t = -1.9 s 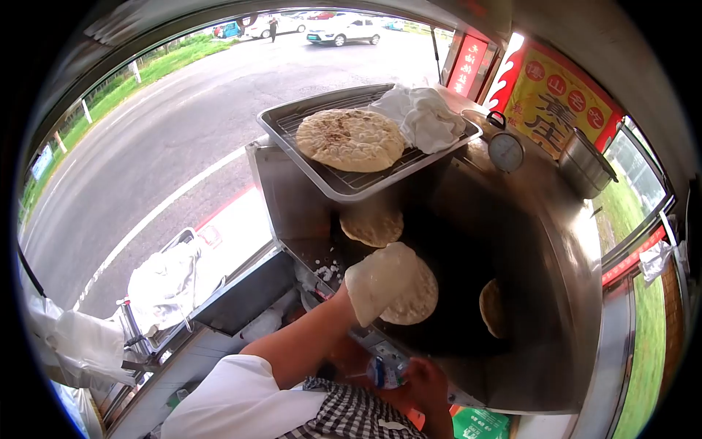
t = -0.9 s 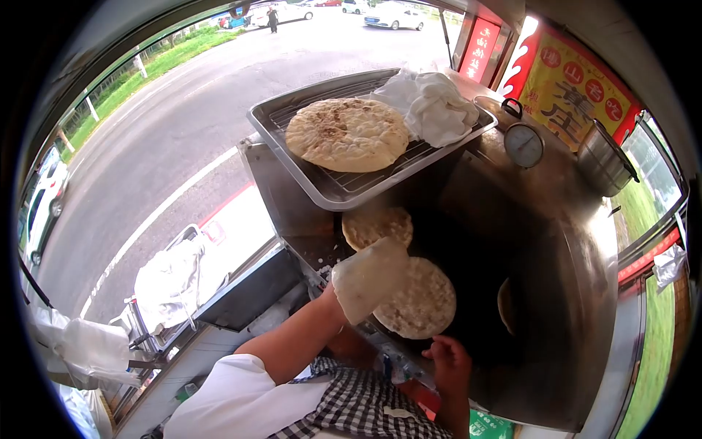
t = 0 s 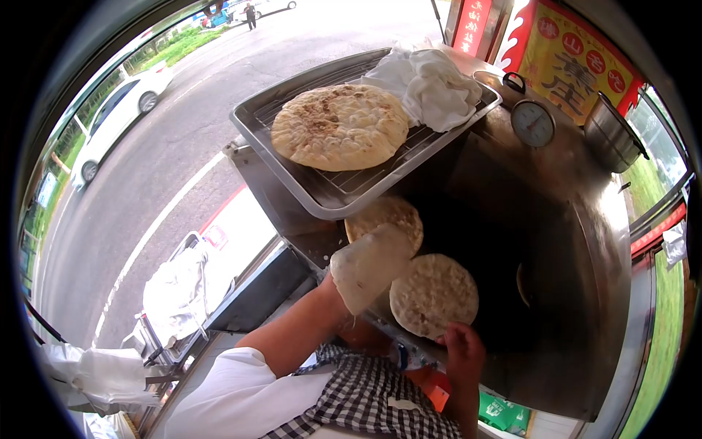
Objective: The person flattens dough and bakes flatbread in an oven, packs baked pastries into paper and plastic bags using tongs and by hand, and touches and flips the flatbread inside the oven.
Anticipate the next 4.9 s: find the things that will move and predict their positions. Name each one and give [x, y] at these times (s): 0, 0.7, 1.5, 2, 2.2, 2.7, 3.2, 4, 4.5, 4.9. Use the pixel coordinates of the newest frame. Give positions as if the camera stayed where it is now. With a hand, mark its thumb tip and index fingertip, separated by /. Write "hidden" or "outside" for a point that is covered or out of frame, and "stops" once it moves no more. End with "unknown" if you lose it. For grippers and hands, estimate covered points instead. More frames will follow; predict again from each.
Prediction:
raw white dough round: [370, 266] [362, 269] [323, 279] [317, 273] [316, 270] [324, 261] [332, 259] [345, 259] [350, 257] [352, 258]
golden half-baked flatbread: [385, 219] [385, 219] [385, 219] [385, 219] [385, 219] [385, 219] [385, 219] [411, 277] [416, 282] [420, 286]
left hand: [391, 266]/[396, 262] [380, 275]/[390, 258] [347, 282]/[361, 266] [344, 273]/[352, 264] [345, 270]/[351, 262] [352, 263]/[355, 257] [359, 264]/[360, 258] [372, 265]/[378, 255] [375, 264]/[381, 252] [377, 264]/[385, 254]
right hand: [448, 333]/[448, 326] [455, 347]/[456, 340] [436, 333]/[438, 324] [415, 319]/[421, 307] [413, 319]/[418, 307] [411, 320]/[416, 309] [411, 320]/[417, 307] [414, 327]/[420, 315] [421, 330]/[423, 320] [425, 333]/[427, 323]

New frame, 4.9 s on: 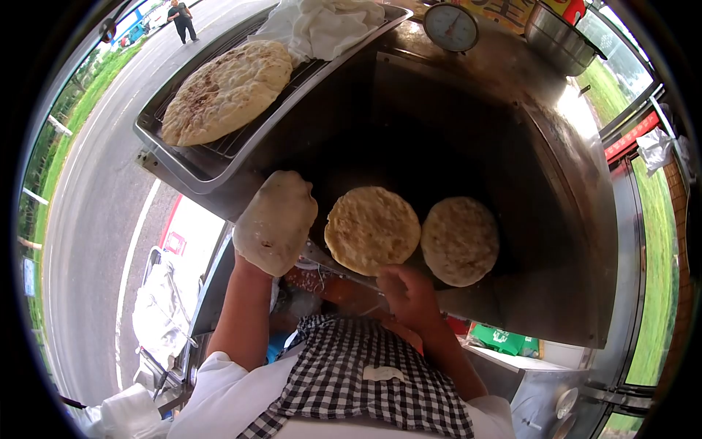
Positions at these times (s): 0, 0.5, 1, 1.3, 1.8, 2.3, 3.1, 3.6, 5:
raw white dough round: [275, 223] [280, 223] [285, 219] [292, 215] [311, 203] [329, 198] [309, 167] [347, 194] [358, 208]
golden half-baked flatbread: [372, 230] [382, 235] [391, 235] [396, 235] [408, 236] [423, 237] [441, 237] [452, 237] [466, 242]
left hand: [303, 221]/[310, 207] [310, 220]/[306, 218] [319, 224]/[311, 217] [326, 227]/[318, 215] [345, 215]/[341, 204] [360, 208]/[359, 197] [327, 169]/[329, 154] [369, 206]/[377, 182] [393, 209]/[390, 175]
right hand: [381, 282]/[383, 270] [385, 283]/[387, 271] [385, 283]/[387, 270] [387, 281]/[389, 270] [395, 282]/[398, 272] [402, 282]/[405, 272] [413, 285]/[415, 276] [423, 290]/[425, 282] [412, 293]/[413, 283]

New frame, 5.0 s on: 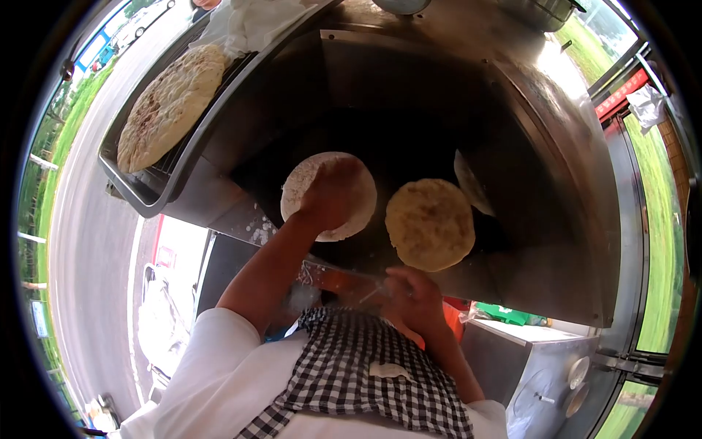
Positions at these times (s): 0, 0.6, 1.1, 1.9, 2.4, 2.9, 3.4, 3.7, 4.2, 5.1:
raw white dough round: [328, 196] [336, 200] [345, 207] [349, 212] [354, 213] [364, 215] [371, 215] [378, 215] [388, 220] [406, 237]
left hand: [365, 193]/[358, 157] [386, 226]/[382, 189] [348, 235]/[347, 197] [350, 281]/[337, 228] [332, 253]/[312, 208] [338, 243]/[323, 199] [382, 285]/[387, 245] [394, 284]/[397, 242] [367, 262]/[356, 220] [348, 275]/[340, 233]
right hand: [391, 282]/[392, 271] [384, 288]/[386, 277] [376, 274]/[381, 253] [356, 279]/[367, 243] [356, 286]/[367, 250] [373, 280]/[390, 245] [392, 270]/[410, 241] [402, 272]/[417, 244] [402, 277]/[415, 247] [394, 296]/[412, 270]

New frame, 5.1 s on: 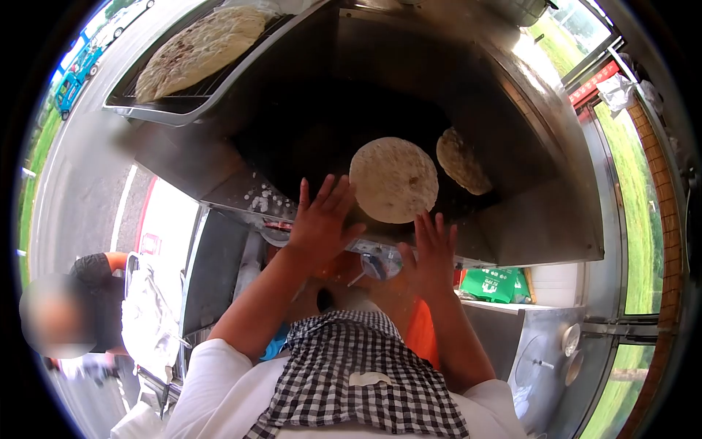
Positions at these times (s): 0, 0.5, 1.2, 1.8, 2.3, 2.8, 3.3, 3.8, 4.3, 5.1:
white cover cloth: [148, 318] [148, 318] [148, 318] [148, 318] [148, 318] [148, 318] [148, 318] [148, 318] [151, 317] [150, 298]
left hand: [359, 227]/[351, 185] [300, 295]/[285, 275] [328, 369]/[312, 351] [309, 414]/[297, 406] [332, 424]/[333, 424] [307, 416]/[307, 415] [294, 421]/[294, 420] outside [335, 428]/[338, 426] [319, 424]/[322, 423]
right hand: [404, 246]/[419, 218] [396, 268]/[396, 256] [396, 318]/[395, 308] [330, 373]/[325, 363] [297, 358]/[289, 347] [272, 343]/[262, 326] [223, 379]/[212, 368] [165, 383]/[157, 373] [140, 359]/[138, 355] [135, 324]/[126, 315]

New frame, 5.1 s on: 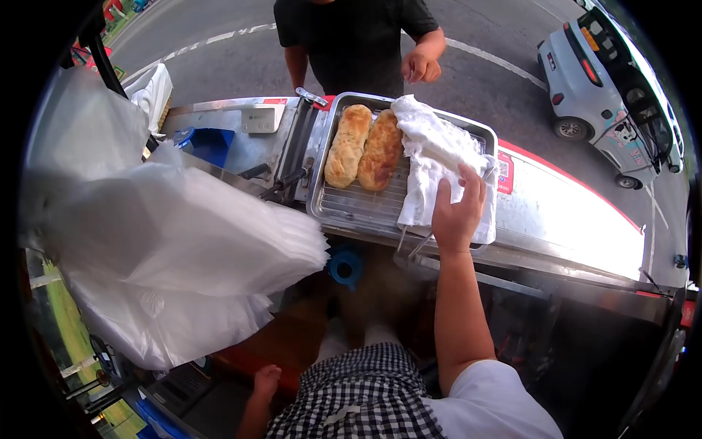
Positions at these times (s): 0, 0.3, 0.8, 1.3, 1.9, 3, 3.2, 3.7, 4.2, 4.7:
left hand: [279, 370]/[277, 367] [283, 373]/[281, 370] [284, 377]/[281, 374] [286, 380]/[284, 376] [287, 380]/[285, 377] [265, 312]/[265, 314] [266, 309]/[266, 311] [286, 320]/[285, 321] [290, 326]/[290, 325] [286, 334]/[285, 336]
right hand: [445, 181]/[460, 165] [360, 209]/[368, 184] [335, 205]/[346, 184] [362, 198]/[385, 178] [352, 222]/[366, 198] [440, 333]/[451, 310] [528, 394]/[544, 371] unknown

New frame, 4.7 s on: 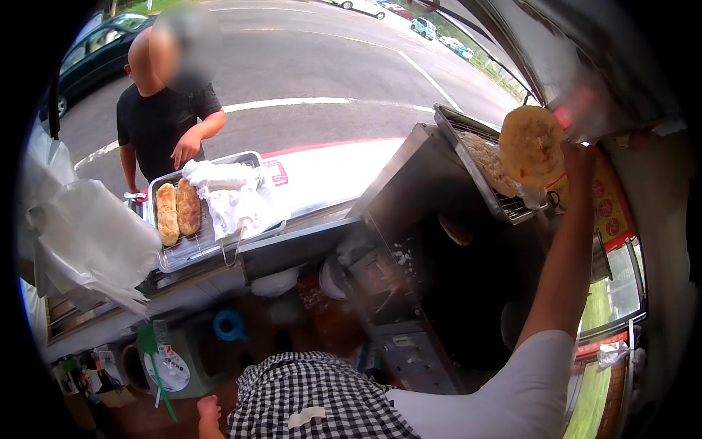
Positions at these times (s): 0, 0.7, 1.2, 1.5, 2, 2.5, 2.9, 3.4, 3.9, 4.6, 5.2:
baked round flatbread: [532, 146] [533, 140] [492, 163] [491, 161] [491, 161] [491, 161] [491, 161] [491, 161] [491, 161] [491, 161] hidden
left hand: [215, 395]/[216, 398] [210, 392]/[210, 395] [204, 393]/[205, 395] [200, 391]/[202, 395] [196, 397]/[198, 402] [188, 401]/[189, 405] [194, 393]/[196, 394] [240, 397]/[242, 395] [224, 389]/[220, 387] [240, 426]/[229, 418] outside
right hand: [561, 144]/[567, 148] [558, 125]/[562, 129] [507, 166]/[511, 164] [491, 190]/[490, 190] [368, 268]/[364, 269] [323, 301]/[320, 302] [323, 297]/[320, 297] [304, 374]/[303, 371] [312, 367]/[315, 367] [291, 394]/[289, 387] [211, 410]/[212, 404]

